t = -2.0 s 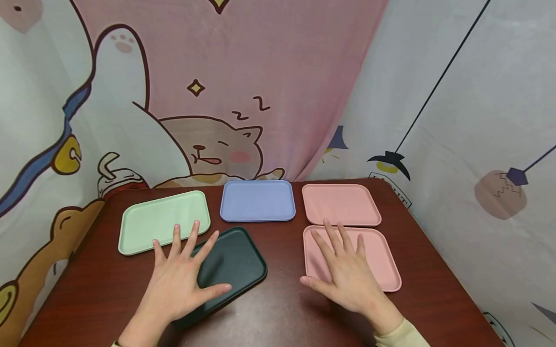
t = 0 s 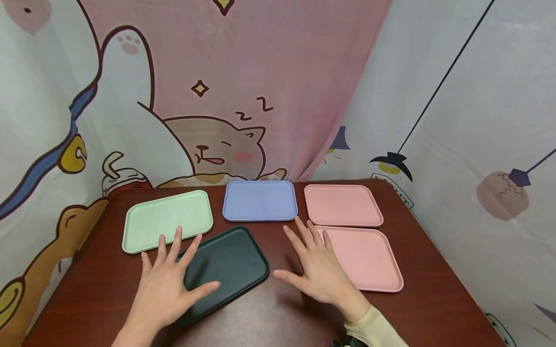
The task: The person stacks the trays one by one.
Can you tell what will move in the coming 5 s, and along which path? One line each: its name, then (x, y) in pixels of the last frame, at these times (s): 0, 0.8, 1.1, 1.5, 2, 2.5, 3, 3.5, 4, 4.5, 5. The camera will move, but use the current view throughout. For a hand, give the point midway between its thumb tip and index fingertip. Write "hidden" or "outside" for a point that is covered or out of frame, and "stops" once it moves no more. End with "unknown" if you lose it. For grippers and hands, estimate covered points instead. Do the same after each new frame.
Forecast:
left hand: (214, 259) (196, 261) (192, 261) (184, 259) (181, 258) (170, 261) (167, 265) (167, 267) (168, 273) stops
right hand: (286, 249) (272, 245) (268, 244) (265, 240) (260, 240) (260, 241) (260, 240) (261, 240) (265, 242) (268, 245) (270, 250)

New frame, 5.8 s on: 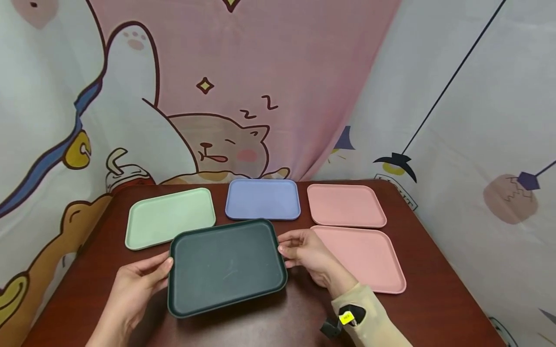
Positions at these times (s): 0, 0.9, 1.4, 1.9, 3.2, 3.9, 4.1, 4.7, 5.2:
dark green tray: (227, 266) (237, 258) (243, 255) (251, 254) (259, 260) (260, 262) stops
left hand: (180, 256) (188, 243) (194, 238) (205, 238) (218, 247) (220, 248) (220, 248) (222, 251) (223, 253)
right hand: (282, 246) (295, 244) (302, 244) (308, 246) (310, 254) (310, 257) stops

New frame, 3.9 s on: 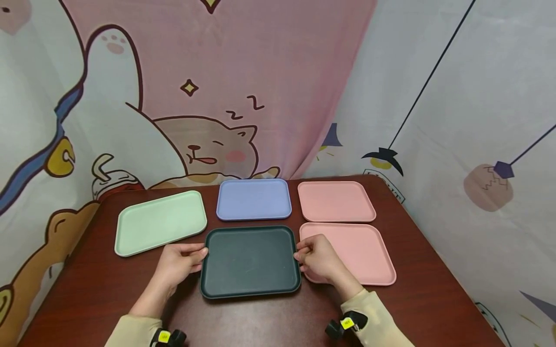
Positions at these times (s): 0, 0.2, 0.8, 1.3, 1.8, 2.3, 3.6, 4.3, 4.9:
left hand: (211, 250) (212, 250) (213, 252) (215, 254) (211, 257) (210, 251) (260, 243) (299, 246) (306, 241)
right hand: (301, 254) (301, 254) (301, 255) (303, 256) (303, 256) (303, 255) (354, 239) (390, 237) (399, 244)

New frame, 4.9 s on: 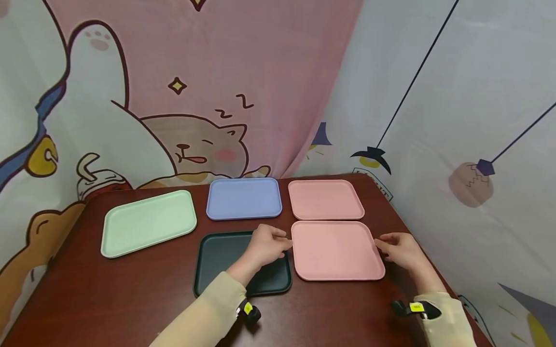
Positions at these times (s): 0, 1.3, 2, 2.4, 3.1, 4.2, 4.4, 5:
pink tray: (337, 250) (341, 248) (339, 243) (336, 240) (321, 240) (286, 246) (277, 247) (259, 251)
left hand: (296, 239) (303, 242) (299, 234) (295, 231) (279, 229) (241, 239) (233, 239) (216, 245)
right hand: (386, 240) (387, 246) (386, 241) (384, 238) (370, 237) (337, 240) (330, 240) (310, 242)

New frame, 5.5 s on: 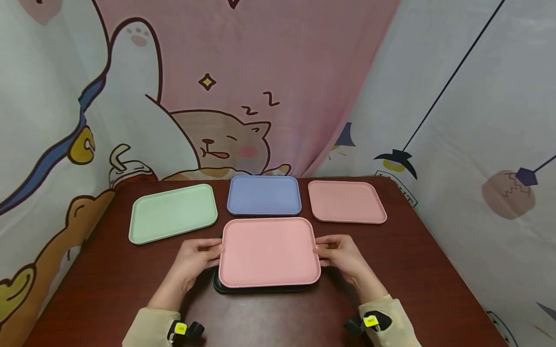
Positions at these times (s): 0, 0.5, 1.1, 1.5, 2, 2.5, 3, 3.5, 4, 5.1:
left hand: (228, 246) (225, 249) (224, 250) (223, 249) (222, 249) (215, 238) (214, 218) (219, 198) (223, 191) (231, 191)
right hand: (320, 246) (314, 249) (313, 252) (312, 253) (312, 252) (326, 241) (333, 227) (334, 208) (325, 197) (309, 195)

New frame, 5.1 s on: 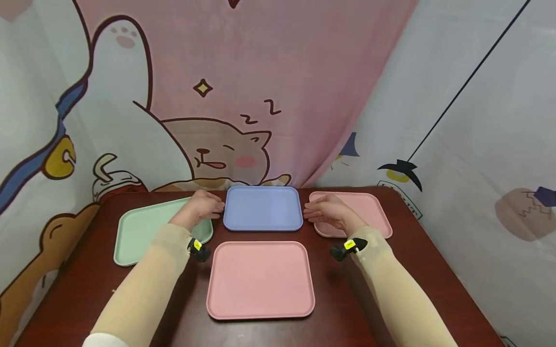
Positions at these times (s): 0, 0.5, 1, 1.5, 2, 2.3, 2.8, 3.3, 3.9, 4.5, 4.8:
blue tray: (263, 207) (263, 207) (263, 205) (265, 205) (265, 208) (267, 212) (268, 224) (265, 239) (265, 254) (264, 268) (264, 272)
left hand: (228, 203) (230, 205) (231, 202) (229, 203) (226, 205) (225, 208) (220, 218) (217, 236) (217, 250) (217, 264) (218, 268)
right hand: (311, 208) (308, 208) (308, 209) (312, 207) (315, 211) (317, 214) (323, 226) (324, 241) (324, 256) (323, 270) (322, 274)

